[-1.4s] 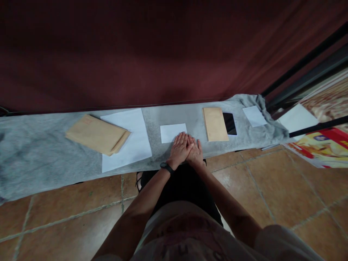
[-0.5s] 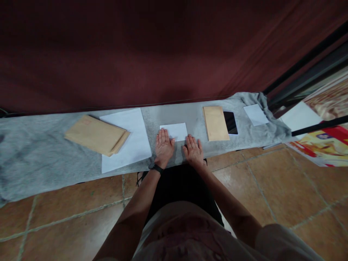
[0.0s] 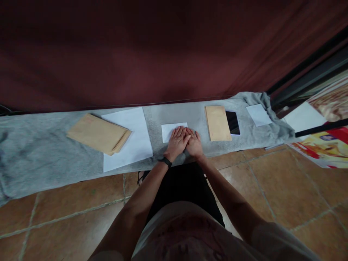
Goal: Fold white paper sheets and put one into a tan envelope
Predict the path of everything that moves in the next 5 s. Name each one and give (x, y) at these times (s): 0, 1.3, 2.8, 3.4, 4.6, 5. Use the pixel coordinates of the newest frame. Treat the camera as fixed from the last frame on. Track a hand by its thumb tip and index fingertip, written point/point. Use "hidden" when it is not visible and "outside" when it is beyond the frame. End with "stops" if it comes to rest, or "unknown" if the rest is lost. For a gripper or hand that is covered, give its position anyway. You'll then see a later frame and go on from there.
left hand: (187, 136)/(184, 128) (168, 134)/(162, 125) unknown
right hand: (186, 139)/(184, 130) (184, 138)/(184, 130) (191, 142)/(197, 131) (176, 148)/(174, 138) (177, 144)/(176, 136) (172, 142)/(171, 134)

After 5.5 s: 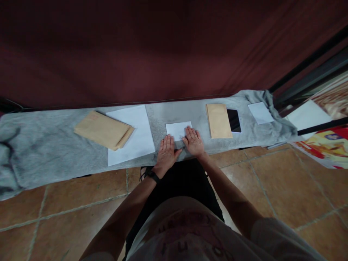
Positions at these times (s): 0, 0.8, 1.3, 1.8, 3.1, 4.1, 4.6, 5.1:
left hand: (180, 150)/(172, 138) (177, 136)/(170, 126) (173, 137)/(171, 128) (175, 137)/(171, 127) (179, 149)/(177, 138) (178, 139)/(176, 129) (174, 137)/(169, 127) (179, 134)/(178, 125)
right hand: (183, 139)/(185, 129) (184, 139)/(186, 129) (172, 134)/(172, 127) (179, 133)/(181, 124) (179, 147)/(179, 136) (178, 136)/(180, 127) (186, 134)/(189, 125) (179, 132)/(180, 125)

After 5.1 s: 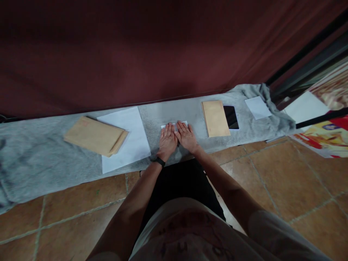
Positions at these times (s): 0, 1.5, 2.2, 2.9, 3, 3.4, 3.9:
left hand: (175, 135)/(174, 126) (169, 145)/(165, 135) (174, 154)/(172, 142) (174, 154)/(172, 142) (174, 154)/(172, 142) (173, 154)/(169, 143) (173, 154)/(168, 142)
right hand: (175, 133)/(175, 125) (189, 136)/(191, 127) (188, 142)/(187, 133) (189, 143)/(189, 134) (188, 144)/(188, 134) (179, 148)/(179, 138) (183, 147)/(185, 137)

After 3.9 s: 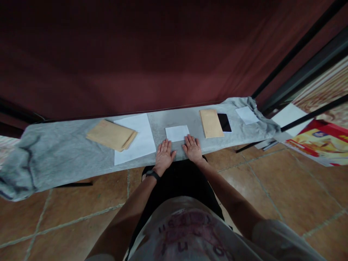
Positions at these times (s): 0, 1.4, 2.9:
left hand: (175, 151)/(170, 142) (172, 151)/(168, 142) (178, 139)/(176, 132)
right hand: (183, 146)/(185, 137) (182, 145)/(184, 137) (179, 137)/(178, 131)

